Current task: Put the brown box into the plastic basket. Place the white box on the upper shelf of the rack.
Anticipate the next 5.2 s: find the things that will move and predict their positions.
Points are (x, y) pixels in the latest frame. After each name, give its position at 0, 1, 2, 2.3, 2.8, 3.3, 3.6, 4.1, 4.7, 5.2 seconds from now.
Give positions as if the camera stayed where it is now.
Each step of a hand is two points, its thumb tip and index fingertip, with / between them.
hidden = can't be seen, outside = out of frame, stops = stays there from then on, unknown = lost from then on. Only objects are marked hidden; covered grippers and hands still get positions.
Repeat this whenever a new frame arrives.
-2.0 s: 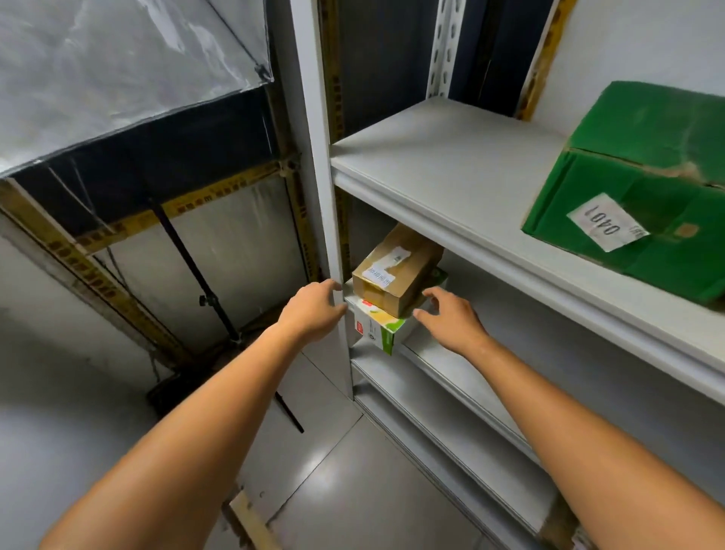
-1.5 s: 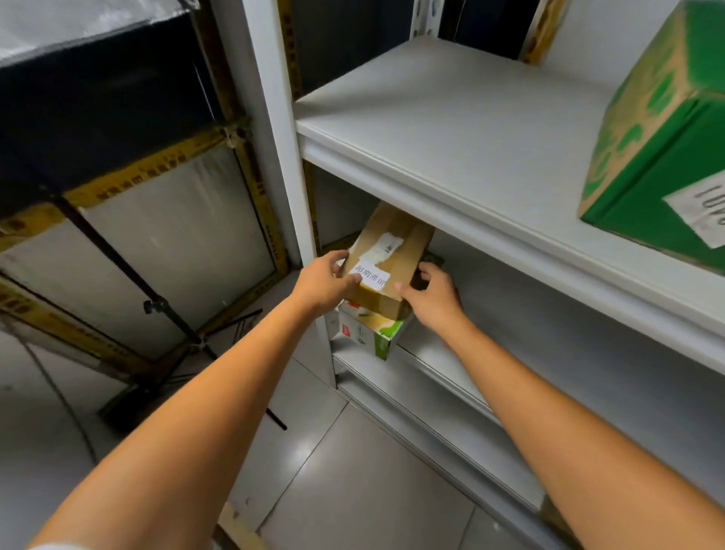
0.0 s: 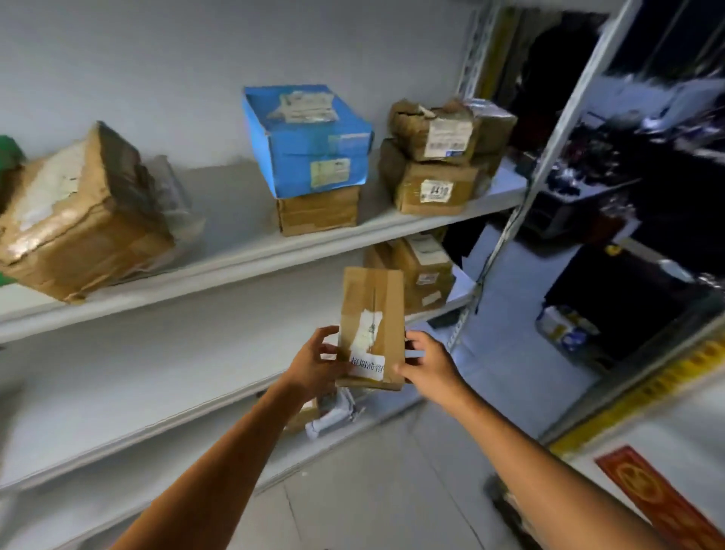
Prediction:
long brown cardboard box with torn label: (372, 327) outside outside outside outside outside outside hidden hidden hidden
left hand: (350, 371)/(341, 333) outside outside outside outside unknown
right hand: (393, 366)/(397, 338) outside outside outside outside unknown

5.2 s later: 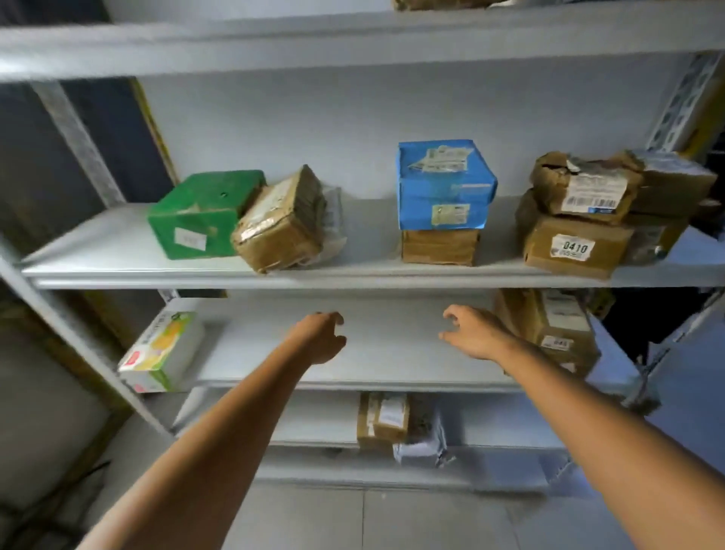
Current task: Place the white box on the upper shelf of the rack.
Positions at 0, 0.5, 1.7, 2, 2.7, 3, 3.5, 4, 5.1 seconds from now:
white and green cracker box: (161, 350) (161, 350) (161, 350) (162, 348) (163, 357) (174, 362) (178, 362) (181, 361) (151, 331)
left hand: (344, 337)/(341, 321) (154, 430)/(151, 411) (113, 366)/(108, 363) (135, 359)/(125, 357) (142, 374)/(138, 360) (153, 382)/(147, 366) (164, 393)/(149, 371) (176, 404)/(146, 376) (137, 387)/(102, 341)
right hand: (440, 335)/(446, 315) (288, 372)/(290, 348) (161, 354)/(173, 345) (160, 358)/(176, 346) (171, 368)/(181, 349) (184, 375)/(195, 353) (200, 380)/(206, 352) (214, 379)/(215, 343) (198, 354)/(202, 311)

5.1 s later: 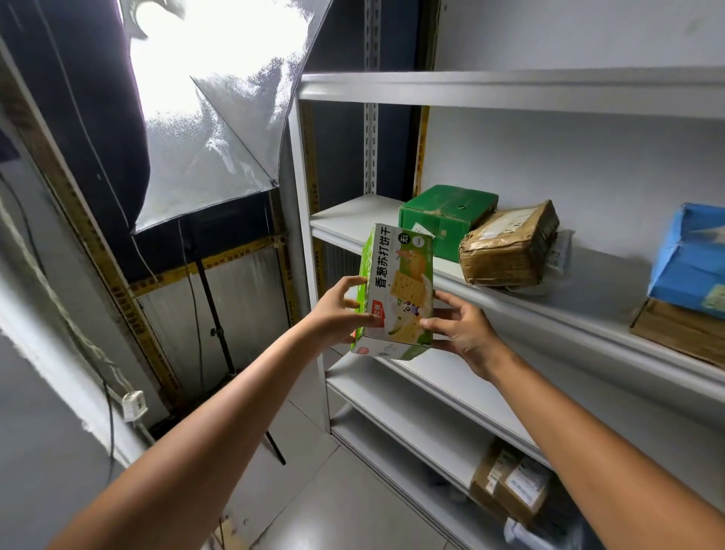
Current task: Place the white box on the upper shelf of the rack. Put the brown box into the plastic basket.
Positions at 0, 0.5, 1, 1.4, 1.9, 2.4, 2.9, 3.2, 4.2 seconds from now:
white and green cracker box: (395, 290) (380, 278) (408, 330) (488, 369) (507, 372) (490, 363) (489, 362) (492, 375) (492, 375)
left hand: (381, 323)/(369, 283) (357, 317)/(352, 279) (388, 357)/(381, 325) (464, 389)/(462, 361) (487, 388)/(484, 364) (474, 372)/(472, 354) (469, 371)/(471, 353) (457, 394)/(463, 384) (494, 487)/(495, 473)
right hand: (420, 322)/(429, 292) (395, 321)/(416, 288) (427, 362)/(434, 343) (507, 407)/(515, 387) (520, 404)/(531, 388) (497, 387)/(510, 372) (498, 386)/(508, 375) (521, 430)/(526, 419) (557, 533)/(564, 523)

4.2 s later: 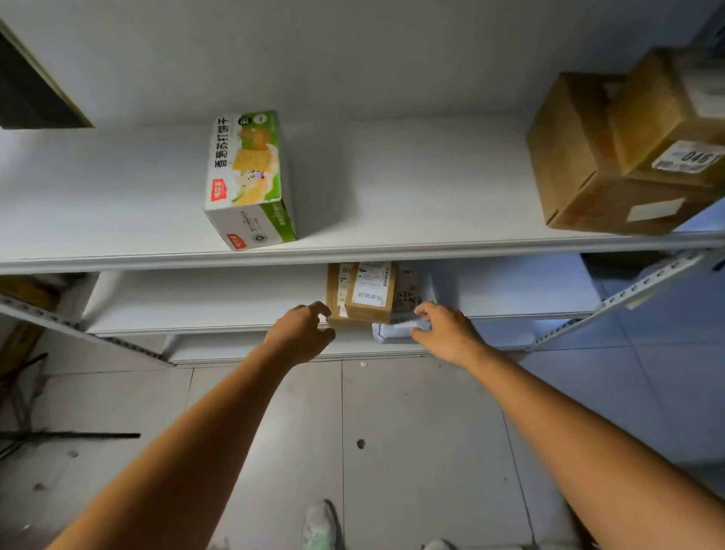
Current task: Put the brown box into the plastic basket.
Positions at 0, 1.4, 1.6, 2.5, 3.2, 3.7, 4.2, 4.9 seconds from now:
small brown box with white shipping label: (372, 289) (427, 302) (483, 310) outside hidden hidden hidden hidden
left hand: (334, 328)/(330, 309) (411, 328)/(401, 291) (457, 339)/(449, 295) outside unknown
right hand: (413, 330)/(416, 310) (442, 330)/(456, 307) (499, 349)/(518, 319) unknown

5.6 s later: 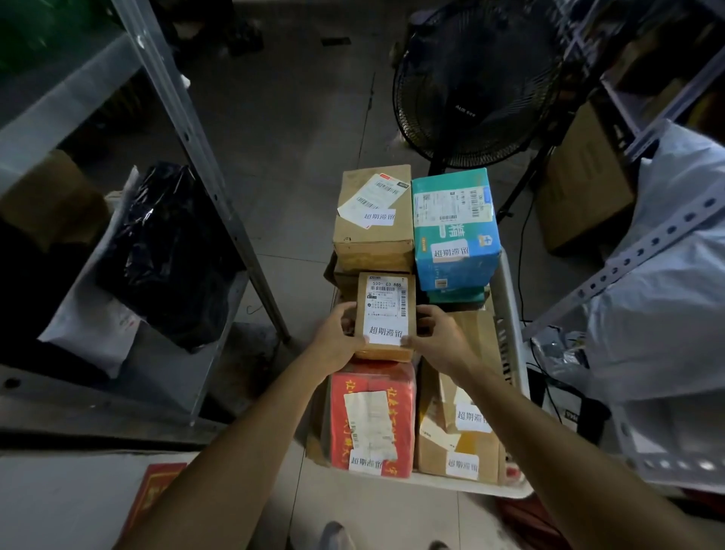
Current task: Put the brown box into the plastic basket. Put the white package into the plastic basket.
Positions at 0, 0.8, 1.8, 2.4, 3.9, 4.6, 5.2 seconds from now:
left hand: (368, 338)/(357, 303) (338, 296)/(328, 261) unknown
right hand: (403, 341)/(415, 308) (428, 295)/(424, 268) unknown

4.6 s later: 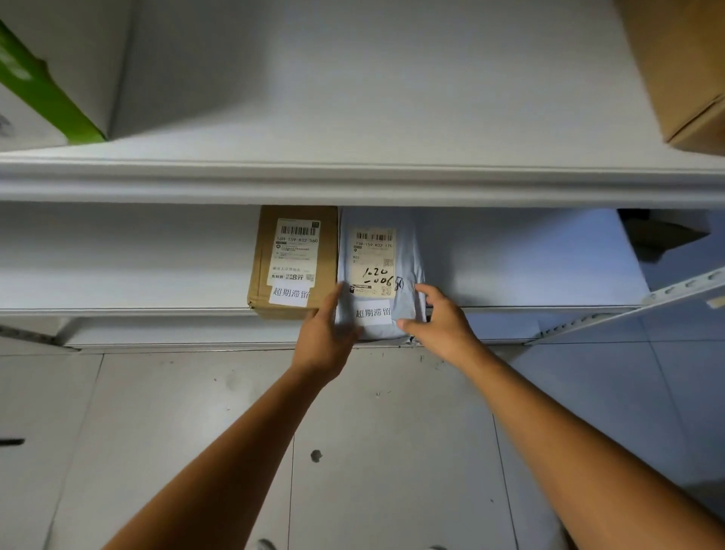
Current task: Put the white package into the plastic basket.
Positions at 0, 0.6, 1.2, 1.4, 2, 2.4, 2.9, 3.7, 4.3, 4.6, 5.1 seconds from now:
white plastic mailer package: (379, 272) (393, 282) (439, 332) (475, 340) outside hidden hidden hidden hidden hidden hidden
left hand: (360, 328)/(342, 281) (386, 345)/(360, 297) (419, 406)/(397, 342) (449, 426)/(425, 350) outside unknown
right hand: (399, 321)/(417, 285) (427, 334)/(436, 296) (474, 401)/(481, 352) (514, 425)/(522, 367) outside unknown

